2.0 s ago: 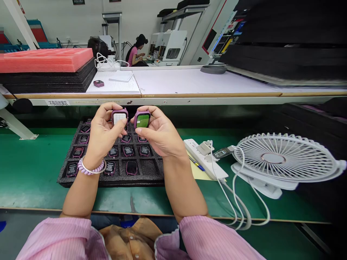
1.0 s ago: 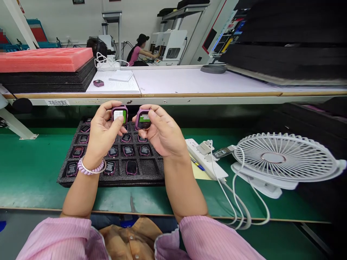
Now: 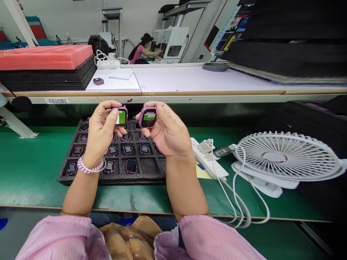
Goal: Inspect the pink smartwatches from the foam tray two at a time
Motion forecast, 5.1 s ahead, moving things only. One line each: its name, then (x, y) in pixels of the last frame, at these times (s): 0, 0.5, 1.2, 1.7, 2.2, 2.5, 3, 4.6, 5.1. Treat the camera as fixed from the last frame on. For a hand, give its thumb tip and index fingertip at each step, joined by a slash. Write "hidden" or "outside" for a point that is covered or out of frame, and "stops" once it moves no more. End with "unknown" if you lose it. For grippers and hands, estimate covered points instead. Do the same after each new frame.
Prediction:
pink smartwatch: (120, 116) (122, 111) (122, 118) (122, 119) (147, 131) (161, 146) (167, 152) (75, 190) outside
pink smartwatch: (148, 117) (149, 117) (150, 117) (148, 119) (172, 135) (188, 151) (185, 156) (97, 183) (10, 206)
black foam tray of watches: (115, 150) (115, 150) (115, 150) (115, 150) (115, 150) (115, 150) (115, 150) (55, 167) outside
left hand: (122, 108)/(120, 107) (124, 119)/(121, 97) (123, 108)/(122, 108) (121, 108)/(122, 109) (154, 143)/(150, 119) (164, 144)/(161, 136) (167, 166)/(165, 144) outside unknown
right hand: (156, 104)/(145, 106) (157, 103)/(146, 105) (155, 103)/(146, 106) (150, 108)/(145, 109) (180, 134)/(169, 125) (191, 146)/(182, 141) (192, 164)/(183, 144) (88, 165)/(99, 141) (25, 186)/(40, 160)

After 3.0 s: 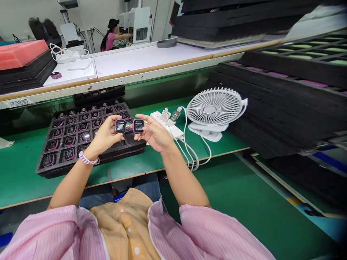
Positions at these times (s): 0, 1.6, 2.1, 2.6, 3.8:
pink smartwatch: (120, 126) (55, 177) outside outside outside
pink smartwatch: (138, 126) (71, 166) (0, 210) outside outside
black foam tray of watches: (88, 135) (39, 165) outside outside outside
black foam tray of watches: hidden (62, 153) (62, 153) (62, 153) (101, 165)
left hand: (124, 136)/(122, 120) outside unknown
right hand: (140, 130)/(136, 117) (56, 151)/(68, 132) (10, 189)/(21, 165) (80, 139)/(85, 124) (81, 135)/(84, 135)

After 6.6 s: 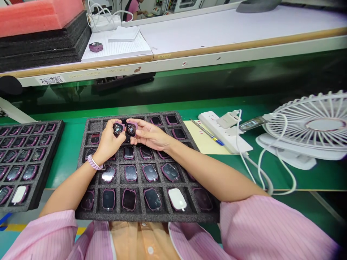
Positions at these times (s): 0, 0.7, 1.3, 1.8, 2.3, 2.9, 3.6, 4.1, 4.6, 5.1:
pink smartwatch: (117, 129) (118, 129) (119, 129) (118, 129) (119, 127) (122, 126) (125, 129) stops
pink smartwatch: (131, 129) (131, 130) (131, 131) (131, 131) (133, 127) (138, 125) stops
right hand: (136, 133)/(127, 122) (135, 133)/(127, 122) (135, 134)/(126, 123) (136, 134)/(126, 123) (135, 129)/(128, 120) (137, 126)/(133, 119) (135, 131)/(133, 121) (136, 133)/(133, 121) (136, 125)/(133, 121) (135, 131)/(133, 122)

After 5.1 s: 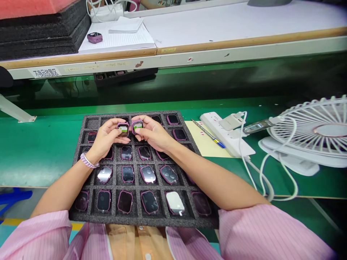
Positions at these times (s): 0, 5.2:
pink smartwatch: (123, 129) (68, 21)
left hand: (124, 131)/(123, 122) (102, 52)/outside

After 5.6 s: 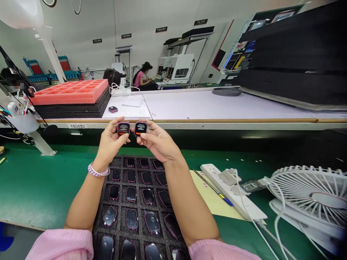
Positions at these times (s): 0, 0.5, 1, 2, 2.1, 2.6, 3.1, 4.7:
pink smartwatch: (124, 129) (130, 130) (128, 130) (122, 96) (122, 98) (124, 122) (125, 131) (83, 126)
pink smartwatch: (141, 129) (148, 130) (145, 131) (142, 101) (144, 104) (145, 140) (147, 157) (130, 140)
left hand: (131, 134)/(124, 118) (130, 133)/(129, 119) (126, 134)/(128, 119) (129, 108)/(122, 81) (132, 109)/(123, 82) (137, 130)/(125, 106) (135, 136)/(127, 118) (85, 128)/(84, 125)
right hand: (138, 136)/(138, 122) (140, 132)/(140, 121) (140, 135)/(139, 122) (136, 104)/(137, 83) (139, 110)/(138, 84) (144, 136)/(138, 109) (142, 139)/(139, 120) (125, 134)/(127, 132)

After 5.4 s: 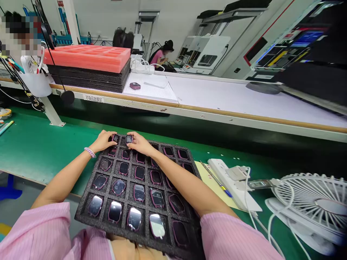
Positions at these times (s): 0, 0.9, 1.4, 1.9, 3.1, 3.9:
pink smartwatch: hidden (140, 144) (149, 112) (157, 113) (161, 114) (164, 115)
pink smartwatch: hidden (154, 147) (154, 124) (175, 117) (182, 118) (183, 120)
left hand: (116, 143)/(118, 134) (146, 144)/(141, 139) (148, 111)/(144, 112) (157, 118)/(151, 108) (157, 119)/(151, 105) (159, 119)/(154, 106)
right hand: (126, 145)/(125, 135) (151, 147)/(155, 147) (149, 123)/(151, 124) (174, 118)/(164, 107) (180, 120)/(173, 105) (174, 117)/(174, 107)

